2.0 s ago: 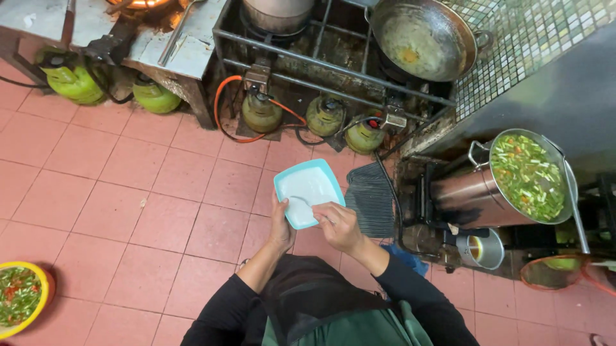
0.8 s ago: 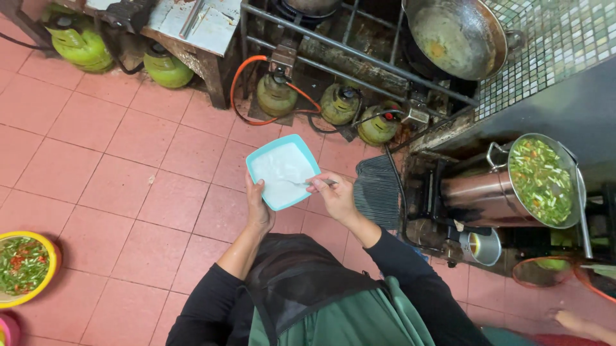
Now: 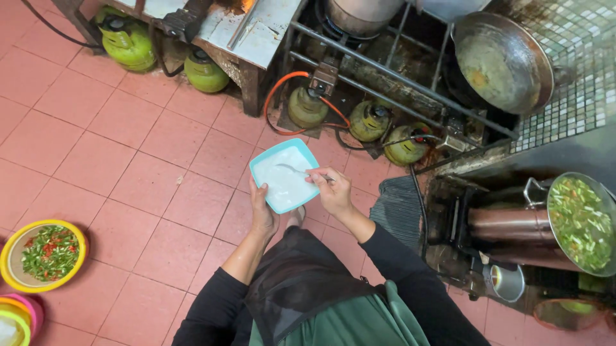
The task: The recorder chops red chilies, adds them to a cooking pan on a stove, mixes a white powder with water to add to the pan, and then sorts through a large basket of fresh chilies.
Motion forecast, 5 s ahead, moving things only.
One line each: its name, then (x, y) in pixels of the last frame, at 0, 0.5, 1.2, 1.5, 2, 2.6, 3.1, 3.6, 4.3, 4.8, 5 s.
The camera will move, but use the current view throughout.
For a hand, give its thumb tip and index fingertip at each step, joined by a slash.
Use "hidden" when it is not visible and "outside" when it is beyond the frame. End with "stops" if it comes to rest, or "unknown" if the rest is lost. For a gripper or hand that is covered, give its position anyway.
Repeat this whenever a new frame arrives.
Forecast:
turquoise square bowl: (286, 175) (267, 119) (242, 71) (216, 44) (193, 25) (186, 25) stops
metal spoon: (299, 171) (279, 125) (234, 35) (226, 14) (186, 15) outside (197, 11) (217, 34) (186, 20) (202, 11) (197, 27)
left hand: (266, 183)/(260, 165) (248, 126)/(242, 113) (224, 77)/(218, 69) (195, 47)/(192, 41) (168, 24)/(168, 20) (160, 23)/(164, 19) stops
right hand: (315, 173)/(311, 172) (296, 125)/(290, 125) (248, 40)/(246, 38) (231, 21)/(232, 18) (197, 22)/(194, 17) (193, 4)/(193, 1) (205, 13)/(205, 15) (228, 23)/(227, 32) (193, 21)/(192, 21) (209, 18)/(209, 17) (206, 31)/(203, 28)

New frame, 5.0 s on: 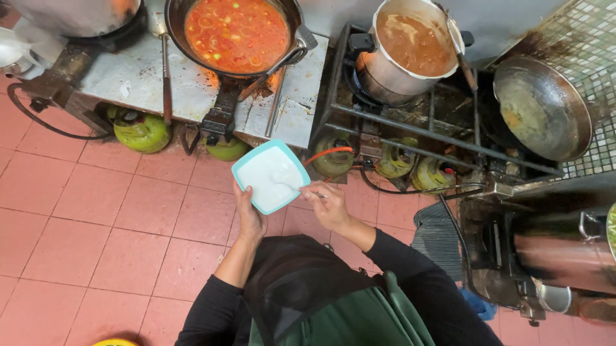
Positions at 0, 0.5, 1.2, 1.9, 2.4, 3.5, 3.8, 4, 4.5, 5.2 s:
turquoise square bowl: (270, 176) (268, 180) (252, 174) (235, 99) (232, 61) (204, 19) (204, 17) (205, 14) (208, 13) outside
metal spoon: (296, 189) (282, 175) (279, 177) (242, 99) (245, 35) (211, 8) outside (214, 1) (213, 18) (253, 21)
left hand: (250, 187)/(241, 170) (251, 191)/(244, 171) (232, 183)/(223, 166) (223, 110)/(208, 100) (218, 70)/(206, 63) (187, 21)/(180, 13) (188, 18)/(182, 12) (190, 16)/(183, 11) (193, 12)/(186, 11) outside
right hand: (307, 192)/(304, 189) (288, 183)/(288, 179) (286, 181)/(285, 179) (240, 88)/(243, 93) (247, 41)/(248, 41) (212, 17)/(212, 14) (214, 16)/(208, 7) (212, 5)/(213, 3) (221, 9)/(220, 14) (260, 19)/(261, 23)

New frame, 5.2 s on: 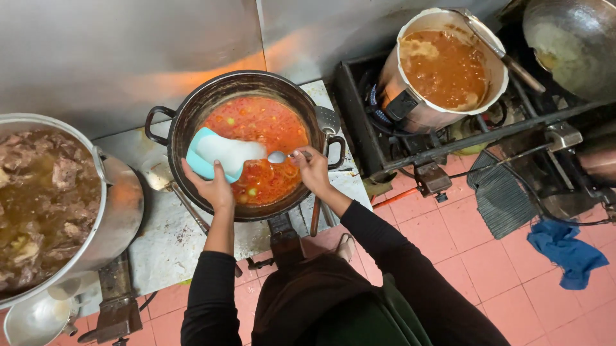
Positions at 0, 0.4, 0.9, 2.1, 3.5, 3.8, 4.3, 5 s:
turquoise square bowl: (215, 156) (228, 128) (217, 148) (239, 193) (188, 233) (193, 240) (212, 236) (167, 246)
metal spoon: (287, 157) (297, 154) (295, 152) (239, 217) (201, 255) (207, 260) (224, 256) (169, 269)
metal spatula with wooden handle: (324, 154) (324, 154) (324, 154) (329, 153) (283, 195) (267, 182) (301, 124) (243, 162)
left hand: (215, 162)/(181, 159) (240, 152)/(216, 127) (218, 163)/(195, 157) (247, 222)/(209, 200) (209, 256)/(169, 249) (214, 262)/(174, 254) (230, 258)/(199, 252) (177, 277)/(145, 256)
right hand: (294, 152)/(294, 152) (308, 151)/(305, 152) (317, 154)/(308, 152) (330, 212)/(333, 200) (303, 207)/(306, 206) (302, 203)/(302, 198) (333, 162)/(331, 148) (262, 186)/(268, 182)

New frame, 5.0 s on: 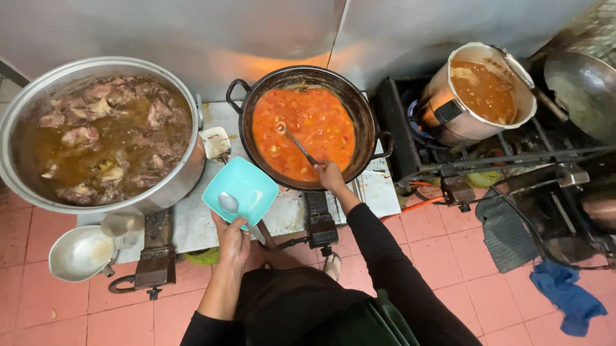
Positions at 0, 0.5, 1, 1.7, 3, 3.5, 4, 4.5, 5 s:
turquoise square bowl: (241, 192) (242, 190) (242, 192) (238, 191) (232, 195) (251, 211) (264, 220) (239, 230) (220, 246)
metal spoon: (238, 212) (238, 211) (236, 212) (234, 212) (229, 216) (249, 233) (263, 243) (243, 253) (229, 270)
metal spatula with wooden handle: (297, 144) (323, 134) (347, 166) (303, 172) (303, 182) (338, 146) (407, 101) (342, 152) (334, 168)
left hand: (246, 220)/(218, 198) (245, 216)/(221, 192) (243, 217)/(220, 193) (240, 218)/(219, 194) (235, 222)/(212, 198) (256, 238)/(230, 214) (271, 248)/(245, 225) (252, 259)/(224, 239) (237, 273)/(208, 259)
right hand: (315, 165)/(319, 164) (342, 171)/(349, 165) (367, 199)/(372, 196) (324, 200)/(327, 201) (323, 204)/(327, 208) (364, 188)/(369, 175) (428, 173)/(441, 161) (362, 208)/(371, 209) (361, 218)/(370, 219)

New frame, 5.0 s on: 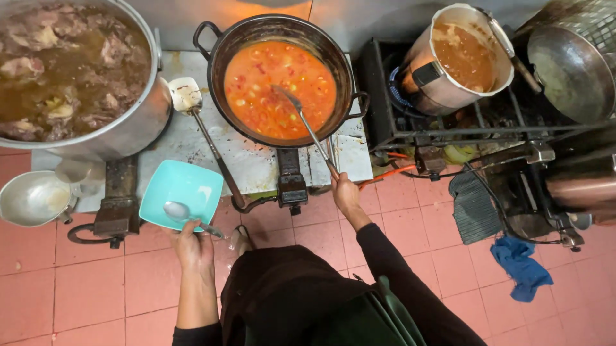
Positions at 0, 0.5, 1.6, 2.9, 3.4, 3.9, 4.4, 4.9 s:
turquoise square bowl: (182, 195) (194, 200) (236, 181) outside outside outside outside outside
metal spoon: (191, 219) (202, 223) (235, 204) outside outside outside outside outside
metal spatula with wooden handle: (308, 128) (286, 171) (279, 181) hidden hidden hidden hidden hidden
left hand: (199, 223)/(169, 208) (209, 225)/(182, 210) (240, 207)/(220, 189) outside outside outside outside outside
right hand: (333, 180)/(341, 182) (331, 197)/(338, 194) (316, 207)/(313, 190) outside outside outside outside outside

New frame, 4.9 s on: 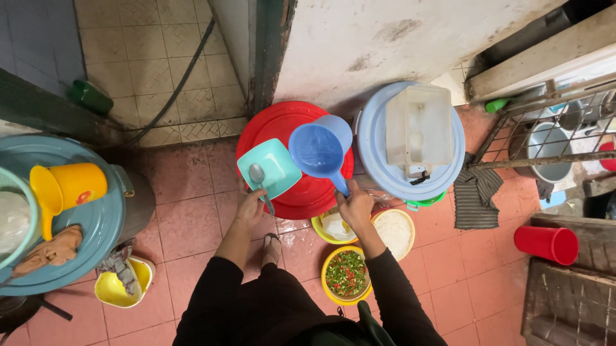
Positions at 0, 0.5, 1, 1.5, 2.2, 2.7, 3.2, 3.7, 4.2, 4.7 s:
turquoise square bowl: (269, 169) (273, 175) (272, 172) (272, 172) (275, 167) (257, 178) (185, 280) outside outside outside
metal spoon: (262, 187) (270, 187) (266, 191) (266, 191) (271, 191) (257, 208) (197, 303) outside outside outside
blue plastic water dipper: (321, 147) (296, 144) (310, 140) (311, 138) (320, 134) (338, 155) (328, 164) (328, 164) hidden hidden
left hand: (265, 192)/(247, 171) (272, 193)/(255, 169) (268, 194)/(250, 171) (269, 194)/(250, 173) (272, 189)/(257, 169) (258, 206)/(241, 184) (203, 309)/(170, 296) outside outside outside
right hand: (337, 192)/(345, 186) (324, 188)/(328, 177) (333, 187)/(338, 178) (334, 188)/(339, 179) (339, 183)/(339, 175) (335, 183)/(345, 180) (230, 333)/(212, 340) outside outside outside

